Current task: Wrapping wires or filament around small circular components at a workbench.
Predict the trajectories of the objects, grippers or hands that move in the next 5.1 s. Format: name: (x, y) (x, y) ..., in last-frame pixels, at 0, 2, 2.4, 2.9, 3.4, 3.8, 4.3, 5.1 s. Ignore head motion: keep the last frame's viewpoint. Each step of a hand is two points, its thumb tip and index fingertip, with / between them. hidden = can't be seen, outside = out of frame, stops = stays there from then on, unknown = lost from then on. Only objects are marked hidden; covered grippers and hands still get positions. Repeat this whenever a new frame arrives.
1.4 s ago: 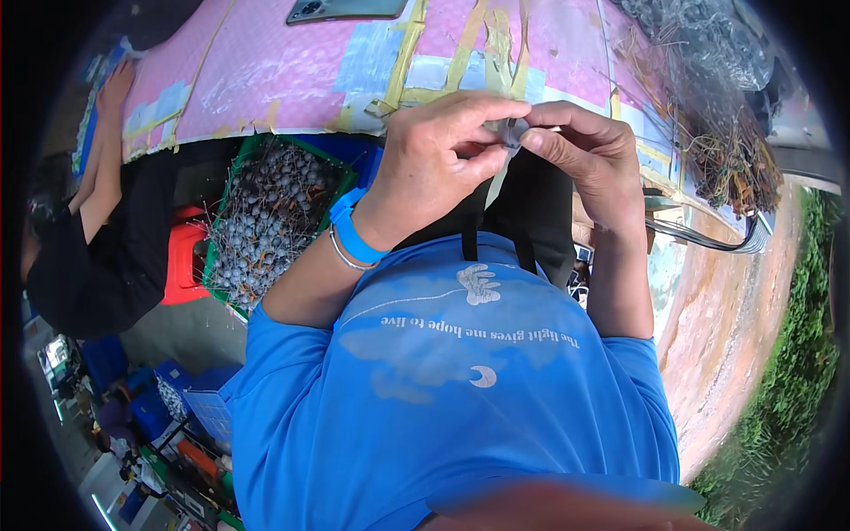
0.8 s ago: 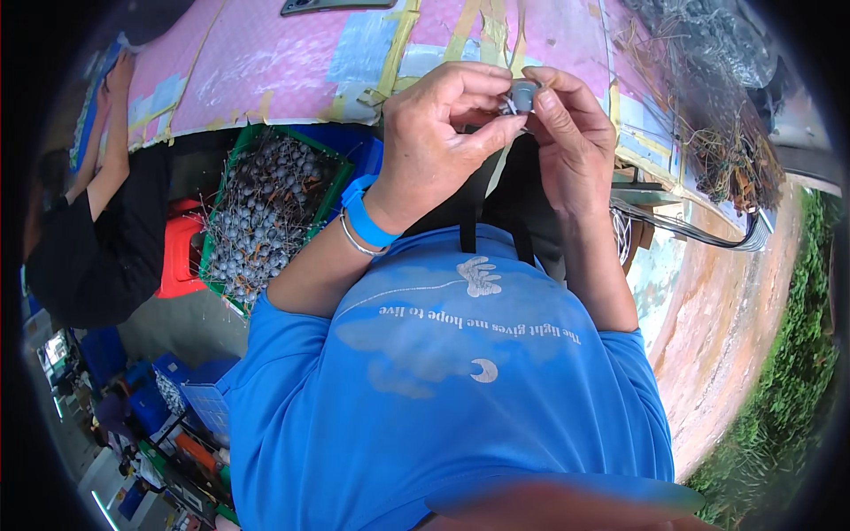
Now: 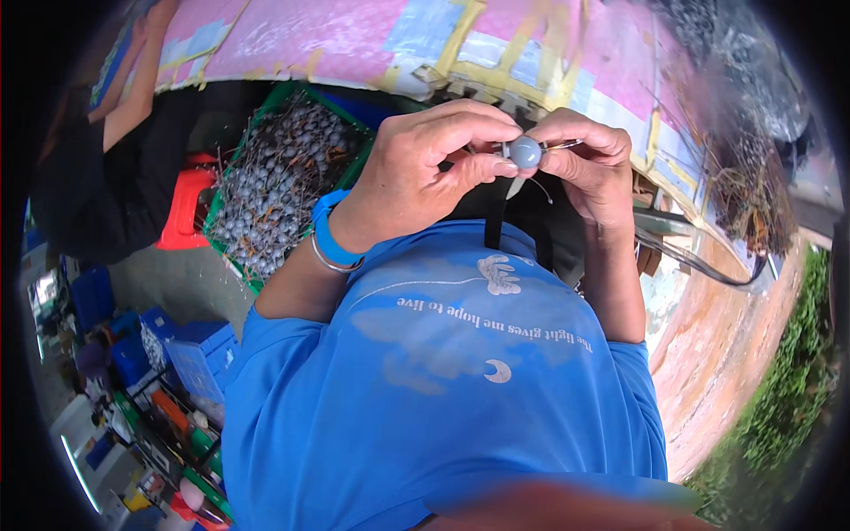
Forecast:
gray round plastic component: hidden (619, 27) (506, 91) (542, 155) (570, 164) (579, 110) (555, 108) (563, 154)
thin wire strand: hidden hidden hidden hidden (672, 114) (593, 144) (552, 157) (568, 192)
left hand: (508, 162)/(519, 133) (620, 34)/(631, 22) (521, 106)/(526, 87) (548, 172)/(558, 150) (576, 173)/(586, 159) (575, 124)/(588, 96) (545, 99)/(564, 93) (565, 138)/(572, 139)
right hand: (547, 159)/(536, 137) (679, 97)/(685, 94) (680, 130)/(688, 129) (667, 88)/(673, 91) (677, 137)/(657, 123) (610, 145)/(599, 145) (558, 173)/(560, 169) (595, 120)/(580, 117)

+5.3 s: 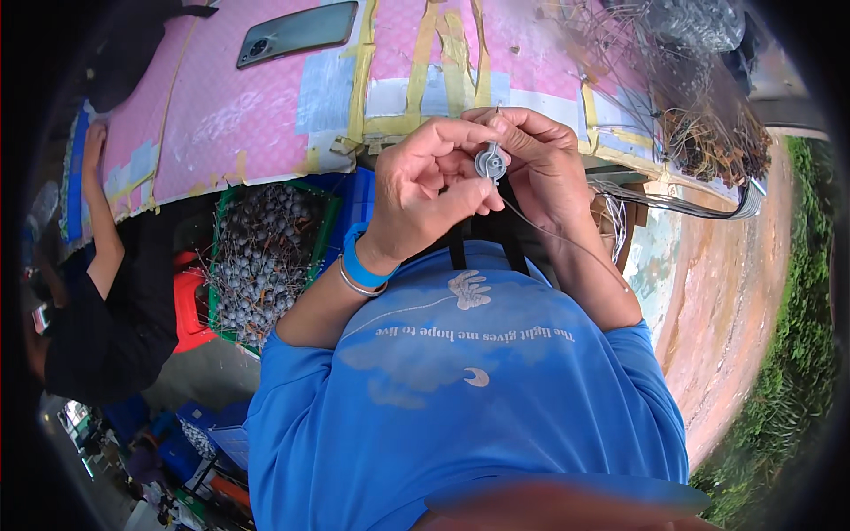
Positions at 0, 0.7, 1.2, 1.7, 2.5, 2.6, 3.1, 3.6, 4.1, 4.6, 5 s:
gray round plastic component: (491, 163) (442, 153) (427, 136) (453, 159) (489, 137) (485, 122) (452, 157) (376, 252) hidden hidden hidden
thin wire strand: (515, 210) (474, 184) (469, 153) hidden hidden hidden (457, 231) hidden hidden hidden hidden
small gray dome cap: hidden hidden (451, 17) (463, 157) (491, 131) (486, 118) (455, 154) (378, 250) hidden hidden hidden
left hand: (489, 175)/(493, 142) (442, 176)/(446, 131) (438, 160)/(424, 112) (456, 183)/(444, 132) (481, 172)/(476, 101) (487, 164)/(473, 95) (428, 183)/(417, 157) (369, 269)/(351, 246) (211, 359)/(178, 353) (318, 105)/(302, 61) outside
right hand: (500, 121)/(484, 124) outside (468, 26)/(467, 11) (480, 171)/(470, 150) (501, 128)/(470, 109) (501, 114)/(477, 96) (479, 159)/(466, 131) (400, 248)/(374, 225) (517, 527)/outside (662, 501)/(668, 497) (578, 113)/(575, 96)

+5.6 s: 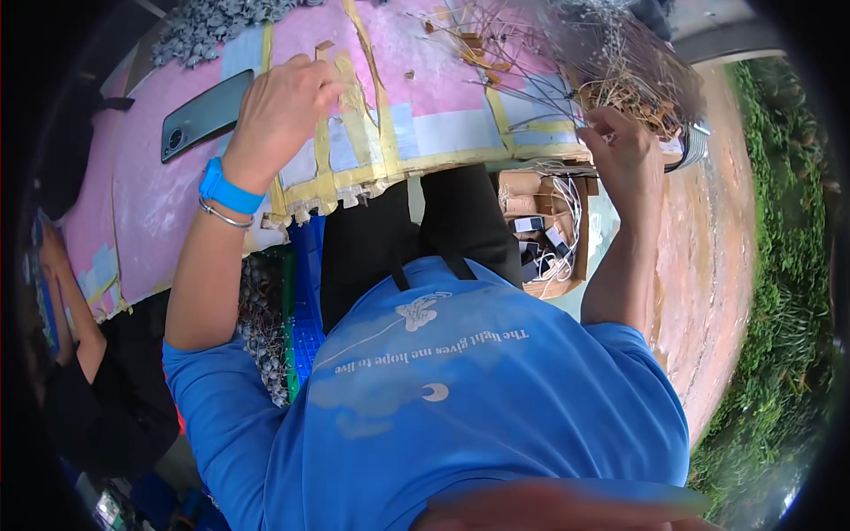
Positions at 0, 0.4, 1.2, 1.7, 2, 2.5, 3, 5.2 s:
gray round plastic component: hidden (367, 160) (380, 175) (371, 191) (400, 208) (414, 167) (385, 191) (360, 197)
thin wire strand: hidden hidden (415, 149) (447, 198) (447, 123) stops
thin wire strand: hidden hidden hidden hidden hidden (437, 195) (398, 215) (418, 204)
left hand: (336, 86)/(320, 68) (367, 161)/(385, 136) (376, 179)/(384, 157) (369, 197)/(380, 167) (392, 216)/(401, 181) (414, 189)/(413, 142) (369, 189)/(387, 170) (372, 217)/(354, 174)
right hand: (582, 129)/(590, 115) (540, 77)/(543, 66) (413, 185)/(405, 179) (464, 95)/(460, 93) (501, 21)/(498, 14) (446, 193)/(450, 184) (421, 225)/(421, 220) (399, 45)/(400, 36)

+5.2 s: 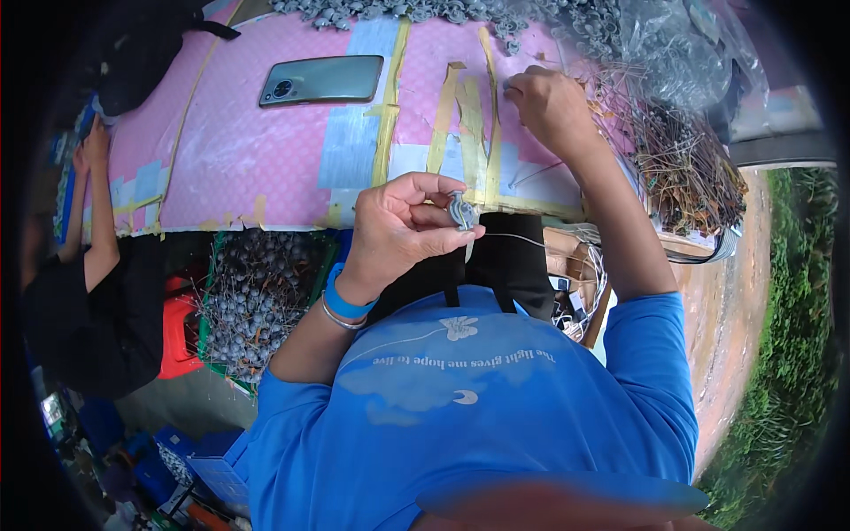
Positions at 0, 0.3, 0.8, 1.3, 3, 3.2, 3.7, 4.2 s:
gray round plastic component: (462, 212) (454, 204) (465, 223) (489, 219) hidden hidden hidden hidden
gray round plastic component: hidden hidden hidden hidden hidden hidden (500, 49) (449, 181)
thin wire strand: (511, 236) (490, 218) hidden hidden hidden hidden hidden hidden
small gray dome cap: hidden (474, 118) (471, 219) (494, 217) hidden hidden hidden hidden
left hand: (468, 234)/(463, 190) (465, 225)/(452, 181) (466, 240)/(462, 205) (478, 237)/(493, 190) (398, 72)/(397, 49) (496, 27)/(485, 26) (510, 57)/(504, 52) (461, 188)/(467, 159)
right hand: (517, 89)/(520, 82) (497, 130)/(495, 112) (482, 234)/(478, 213) (504, 215)/(482, 195) (618, 105)/(616, 101) (618, 116)/(620, 105) (598, 123)/(591, 111) (631, 110)/(628, 93)

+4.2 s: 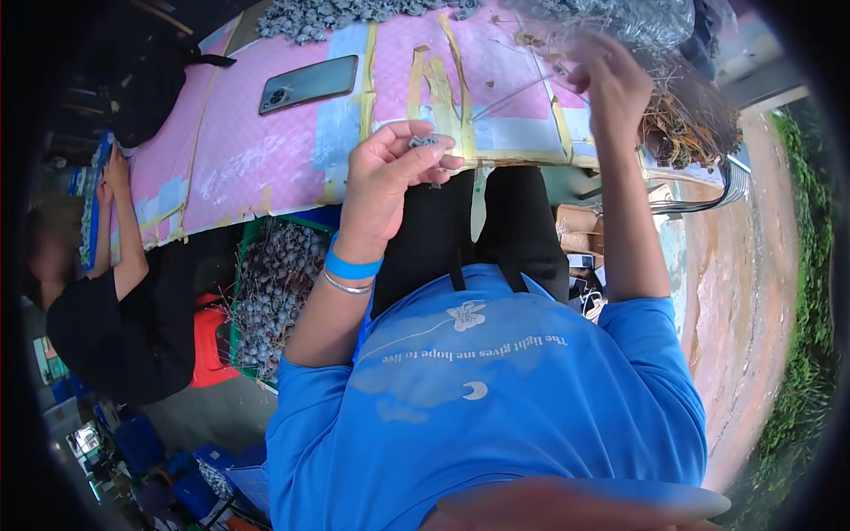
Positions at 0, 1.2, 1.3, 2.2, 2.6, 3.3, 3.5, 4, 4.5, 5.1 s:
gray round plastic component: (424, 143) (449, 166) (452, 169) (475, 170) (436, 168) (435, 172) (424, 166) (427, 176) (441, 174) (445, 168)
thin wire strand: hidden (461, 193) (459, 192) (509, 231) (480, 211) (477, 210) (478, 191) (484, 209) (496, 211) (498, 203)
small gray dome cap: hidden hidden hidden hidden hidden hidden (476, 45) (439, 97) (450, 172) (454, 164)
left hand: (434, 146)/(439, 123) (432, 158)/(445, 144) (435, 160)/(449, 147) (475, 197)/(469, 146) (442, 185)/(437, 144) (441, 190)/(436, 154) (433, 182)/(421, 146) (438, 191)/(419, 154) (445, 190)/(431, 154) (446, 187)/(438, 149)
right hand: (584, 48)/(579, 35) (474, 196)/(478, 190) (475, 193)/(477, 184) (474, 136)/(466, 142) (471, 47)/(461, 39) (474, 36)/(471, 31) (479, 46)/(483, 42) (455, 101)/(449, 87) (466, 182)/(457, 163) (464, 176)/(455, 159)

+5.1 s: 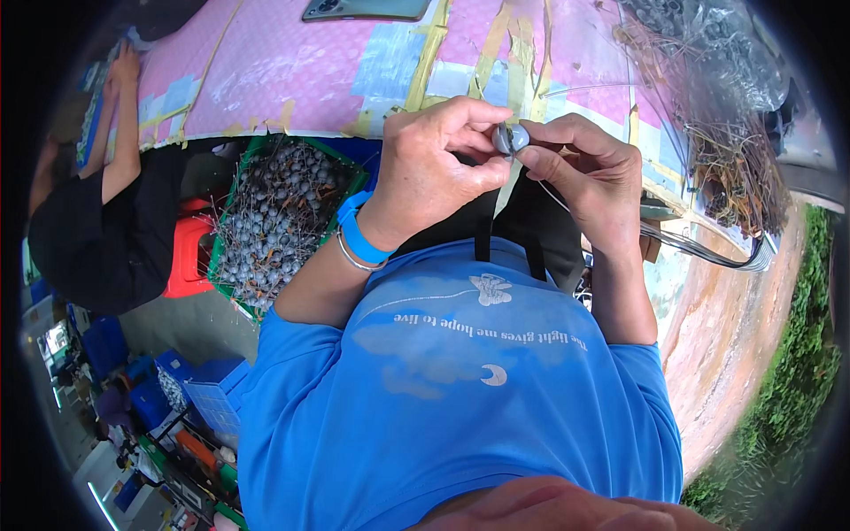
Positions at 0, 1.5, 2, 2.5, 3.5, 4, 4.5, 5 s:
gray round plastic component: (507, 138) (483, 179) (281, 203) hidden hidden hidden hidden hidden
gray round plastic component: hidden hidden hidden hidden hidden (496, 114) (524, 136) (535, 97)
thin wire strand: (591, 86) (591, 86) (591, 86) (591, 86) (591, 86) (618, 61) (594, 52) (592, 89)
thin wire strand: (552, 195) (470, 251) hidden hidden hidden hidden hidden hidden
small gray dome cap: (518, 137) (483, 179) (281, 203) hidden hidden hidden hidden hidden
left hand: (500, 157)/(507, 115) (473, 201)/(468, 164) (281, 224)/(276, 214) (249, 123)/(238, 107) (528, 18)/(534, 12) (491, 120)/(503, 99) (527, 141)/(534, 118) (534, 110)/(540, 81)
right hand: (525, 153)/(522, 132) (501, 190)/(489, 164) (406, 189)/(385, 156) (445, 192)/(420, 172) (650, 89)/(647, 79) (668, 72)/(667, 66) (594, 89)/(608, 96) (562, 121)/(568, 131)

